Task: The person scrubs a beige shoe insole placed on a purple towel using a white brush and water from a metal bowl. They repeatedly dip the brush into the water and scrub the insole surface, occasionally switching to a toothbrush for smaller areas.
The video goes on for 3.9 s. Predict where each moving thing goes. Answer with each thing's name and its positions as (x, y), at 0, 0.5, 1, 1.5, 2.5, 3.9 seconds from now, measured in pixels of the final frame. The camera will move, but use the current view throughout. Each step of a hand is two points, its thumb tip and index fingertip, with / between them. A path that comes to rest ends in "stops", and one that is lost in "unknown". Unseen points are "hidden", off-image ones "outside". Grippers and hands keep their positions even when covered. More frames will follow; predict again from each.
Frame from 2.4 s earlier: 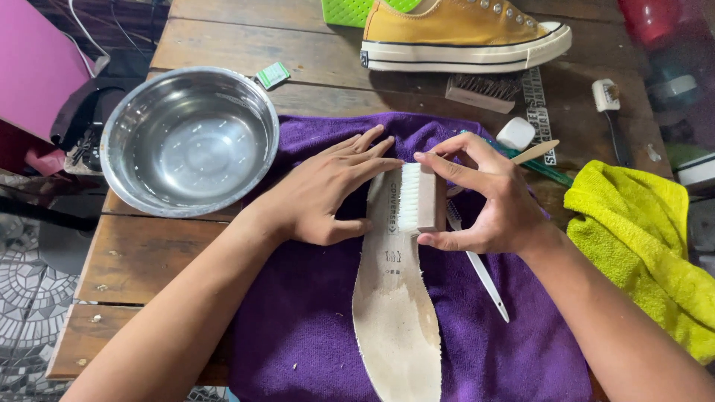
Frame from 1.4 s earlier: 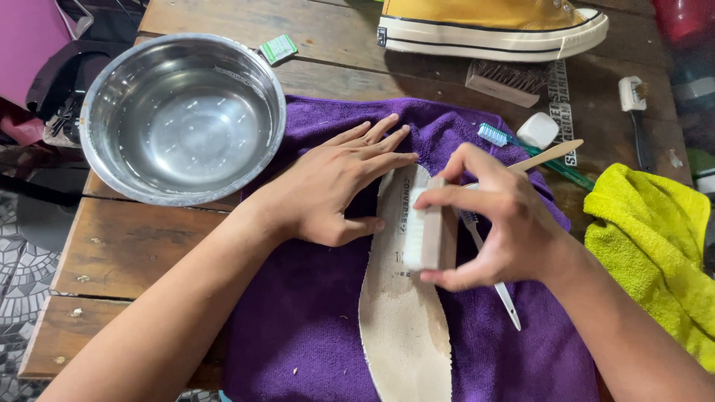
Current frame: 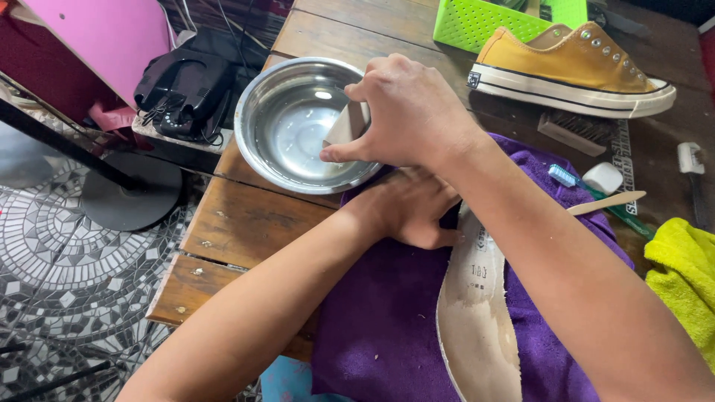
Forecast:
wooden block brush with white bristles: (346, 125) (340, 134) (358, 128) (378, 134) (550, 180) (515, 241)
left hand: (456, 244)/(471, 187) (460, 243)/(470, 189) (462, 243)/(480, 184) (459, 240)/(466, 192) (458, 244)/(488, 182) (459, 247)/(501, 188)
right hand: (321, 159)/(356, 111) (317, 169)/(349, 112) (330, 165)/(356, 104) (356, 172)/(370, 101) (554, 201)/(566, 148) (491, 286)/(494, 212)

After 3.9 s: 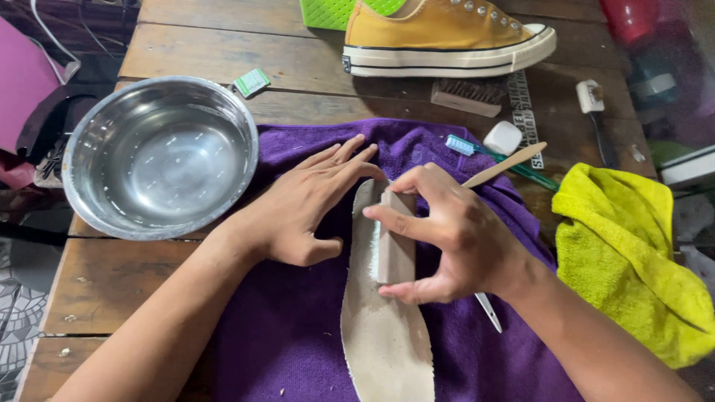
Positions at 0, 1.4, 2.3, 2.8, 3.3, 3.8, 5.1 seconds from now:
wooden block brush with white bristles: (392, 239) (400, 222) (392, 278) (394, 224) (397, 247) (407, 230) (412, 239)
right hand: (376, 293)/(366, 213) (395, 267)/(387, 204) (392, 333)/(372, 268) (389, 265)/(382, 203) (393, 305)/(382, 233) (404, 275)/(391, 217) (403, 286)/(395, 221)

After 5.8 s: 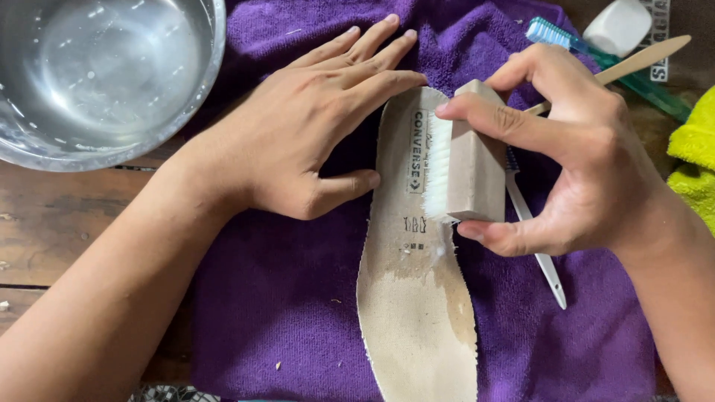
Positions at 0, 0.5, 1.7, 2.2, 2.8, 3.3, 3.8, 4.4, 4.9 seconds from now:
wooden block brush with white bristles: (466, 156) (461, 190) (461, 157) (462, 177) (464, 162) (466, 155) (462, 164) (463, 163) (461, 142)
left hand: (367, 193)/(425, 81) (370, 191)/(427, 78) (377, 190)/(432, 80) (379, 191)/(430, 80) (373, 189)/(430, 78) (372, 189)/(432, 75) (375, 187)/(429, 75) (381, 188)/(430, 78) (382, 189)/(437, 73)
right hand: (450, 218)/(446, 108) (451, 261)/(437, 155) (452, 226)/(447, 128) (443, 249)/(443, 151) (445, 234)/(449, 135) (452, 232)/(453, 121) (443, 240)/(441, 136) (442, 242)/(443, 133) (438, 211)/(445, 111)

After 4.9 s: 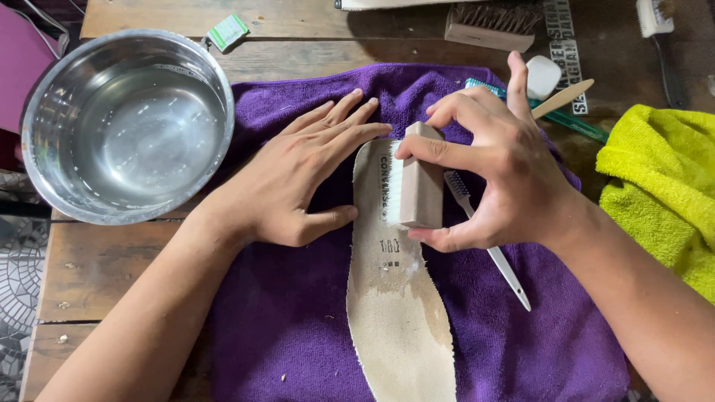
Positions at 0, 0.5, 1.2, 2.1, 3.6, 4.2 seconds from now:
wooden block brush with white bristles: (416, 179) (418, 187) (412, 236) (420, 187) (422, 204) (422, 182)
left hand: (358, 220)/(391, 130) (358, 219)/(391, 140) (355, 220)/(391, 146) (358, 222)/(388, 141) stops
right hand: (407, 234)/(400, 156) (408, 245)/(401, 164) (420, 308)/(387, 218) (420, 248)/(409, 171) (440, 267)/(409, 188) (433, 241)/(415, 168)

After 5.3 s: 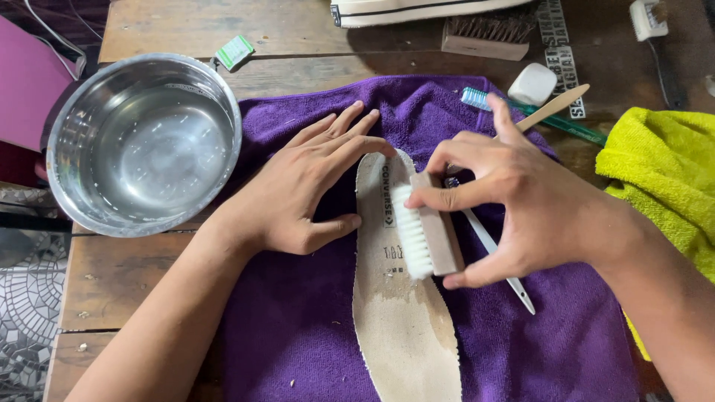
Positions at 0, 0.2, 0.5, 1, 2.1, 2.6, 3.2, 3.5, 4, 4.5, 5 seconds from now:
wooden block brush with white bristles: (427, 227) (419, 188) (423, 223) (423, 198) (427, 243) (422, 220) (427, 236) (427, 226) (422, 243) (410, 184) (403, 199)
left hand: (355, 229)/(392, 157) (360, 230)/(392, 153) (354, 231)/(394, 153) (355, 233)/(393, 151) (358, 230)/(394, 150) (359, 230)/(393, 149) (354, 228)/(392, 146) (357, 227)/(393, 146) (355, 228)/(392, 149) (357, 227)/(382, 142) (357, 226)/(381, 144)
right hand: (446, 285)/(409, 214) (427, 246)/(407, 169) (442, 281)/(405, 207) (434, 257)/(409, 183) (442, 306)/(413, 233) (434, 277)/(411, 205) (444, 290)/(415, 220) (438, 283)/(419, 215) (438, 304)/(407, 234) (417, 241)/(399, 167) (405, 261)/(400, 185)

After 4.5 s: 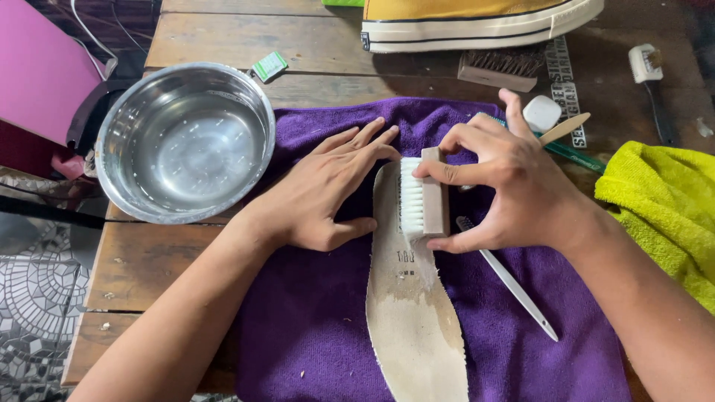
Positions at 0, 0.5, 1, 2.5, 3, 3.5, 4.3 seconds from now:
wooden block brush with white bristles: (425, 194) (417, 207) (410, 228) (384, 222) (410, 232) (492, 117) (463, 139)
beige Converse shoe insole: (412, 287) (412, 287) (412, 287) (412, 287) (412, 287) (407, 295) (403, 252)
left hand: (372, 231)/(400, 154) (372, 230)/(399, 156) (373, 230)/(398, 159) (347, 209)/(388, 151) (350, 204)/(394, 159) (394, 182)/(401, 166) (411, 248)/(388, 202)
right hand: (428, 247)/(416, 178) (416, 265)/(415, 194) (413, 282)/(403, 213) (382, 279)/(383, 202) (416, 291)/(396, 212) (460, 177)/(514, 69) (445, 198)/(483, 92)

